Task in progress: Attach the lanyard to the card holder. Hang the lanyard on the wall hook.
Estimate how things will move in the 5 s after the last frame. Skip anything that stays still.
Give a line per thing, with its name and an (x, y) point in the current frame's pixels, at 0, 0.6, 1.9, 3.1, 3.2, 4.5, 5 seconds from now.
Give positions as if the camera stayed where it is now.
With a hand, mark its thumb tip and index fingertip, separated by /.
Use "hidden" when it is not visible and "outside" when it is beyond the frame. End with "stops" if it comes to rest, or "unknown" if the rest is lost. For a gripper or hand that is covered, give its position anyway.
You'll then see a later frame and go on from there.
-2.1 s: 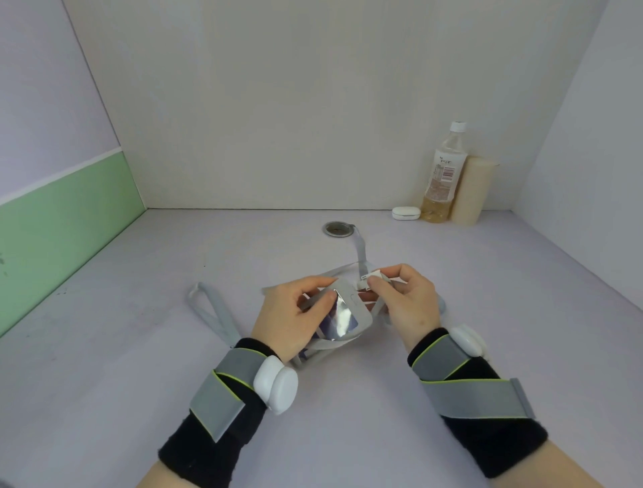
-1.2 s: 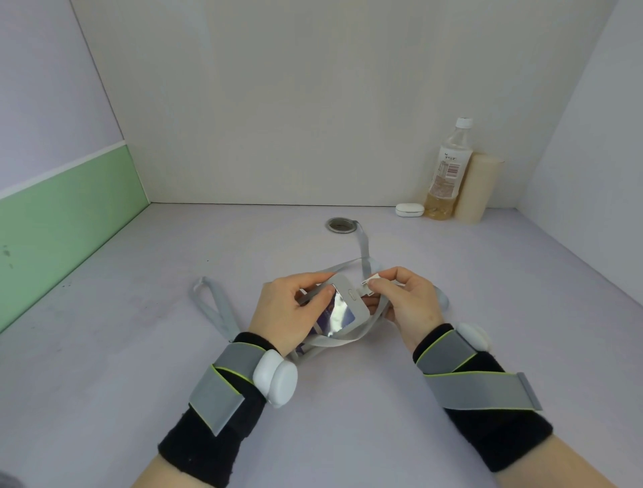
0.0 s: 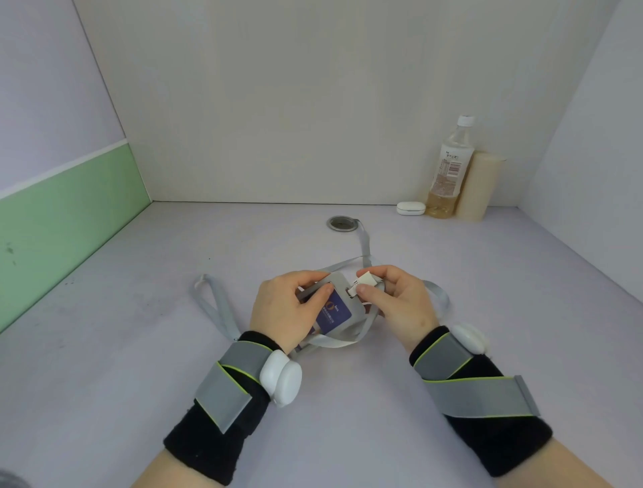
grey card holder with purple card: (333, 307) (332, 303) (338, 259) (406, 141) (402, 120) hidden hidden
grey lanyard with white clip: (330, 342) (331, 345) (304, 336) (369, 85) (368, 76) hidden hidden
left hand: (328, 279)/(328, 270) (324, 278)/(328, 269) (248, 309)/(246, 282) (367, 127)/(380, 117) (369, 112)/(382, 103) unknown
right hand: (355, 287)/(356, 273) (349, 288)/(354, 272) (365, 270)/(373, 260) (403, 97)/(402, 110) (398, 83)/(397, 95) unknown

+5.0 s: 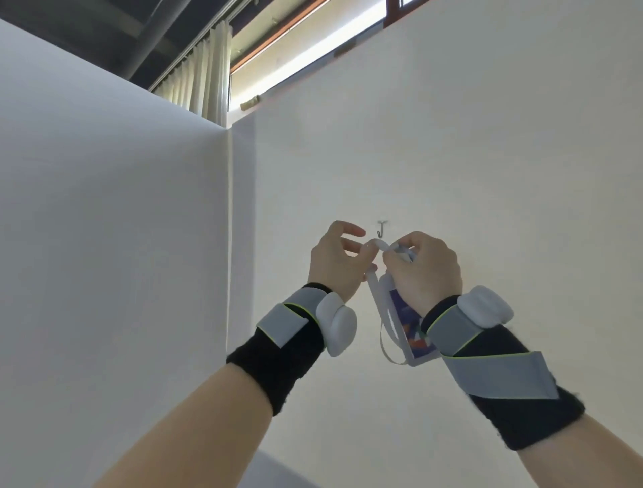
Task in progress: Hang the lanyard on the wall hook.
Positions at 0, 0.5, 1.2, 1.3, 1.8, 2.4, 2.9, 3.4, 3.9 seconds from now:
grey card holder with purple card: (409, 324) (418, 303) (411, 310) (406, 318) (393, 378) (368, 484) outside outside outside
grey lanyard with white clip: (377, 277) (382, 261) (378, 269) (377, 263) (373, 280) (372, 324) (371, 322) (375, 365) (382, 371)
left hand: (377, 241)/(362, 234) (377, 227)/(379, 229) (375, 237)/(374, 242) (368, 241)/(362, 246) (372, 344)/(374, 351) (349, 457)/(353, 458) outside outside outside
right hand: (391, 246)/(389, 245) (407, 232)/(399, 225) (397, 242)/(391, 240) (393, 248)/(388, 247) (379, 292)/(380, 294) (388, 378)/(385, 391) (379, 431)/(381, 447) (374, 468)/outside outside

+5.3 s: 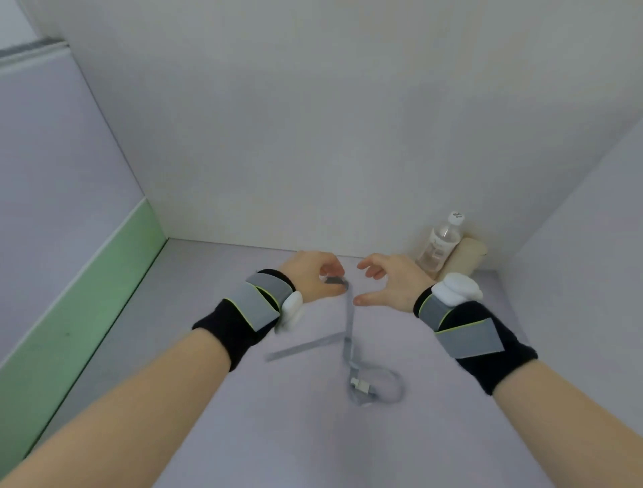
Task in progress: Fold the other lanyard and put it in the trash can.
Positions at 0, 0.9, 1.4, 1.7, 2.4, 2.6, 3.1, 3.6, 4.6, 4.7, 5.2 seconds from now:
grey lanyard with white clip: (352, 360) (355, 389) (388, 471) outside outside outside outside outside outside outside outside
left hand: (345, 287)/(341, 276) (357, 339)/(361, 339) (383, 376)/(402, 397) (394, 411)/(393, 428) (370, 414)/(371, 435) (356, 411)/(353, 429) (346, 383)/(341, 400) (345, 374)/(335, 383) (381, 430)/(385, 437) (384, 440)/(387, 439) (394, 465)/(412, 453)
right hand: (350, 300)/(356, 269) (357, 395)/(368, 387) (398, 389)/(392, 392) (404, 390)/(396, 388) (436, 398)/(429, 412) (461, 409)/(452, 425) (377, 437)/(377, 448) (379, 432)/(369, 438) (374, 416)/(361, 407) (383, 422)/(370, 411) (410, 401)/(399, 393)

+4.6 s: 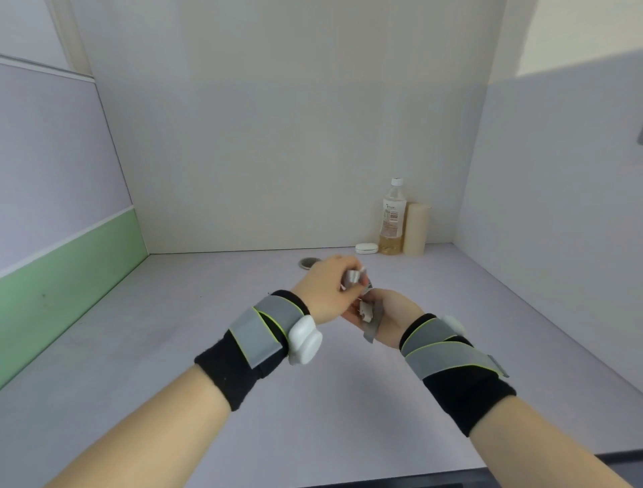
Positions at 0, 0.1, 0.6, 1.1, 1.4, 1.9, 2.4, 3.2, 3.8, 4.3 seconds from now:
grey lanyard with white clip: (367, 300) (370, 306) (399, 306) (443, 300) (553, 346) outside outside outside outside outside
left hand: (361, 282)/(365, 282) (367, 297)/(369, 293) (381, 313)/(391, 286) (411, 283)/(425, 279) (509, 316)/(527, 322) outside outside outside outside outside
right hand: (357, 296)/(344, 290) (366, 294)/(351, 286) (387, 278)/(377, 281) (432, 254)/(423, 272) (551, 306)/(540, 319) outside outside outside outside outside

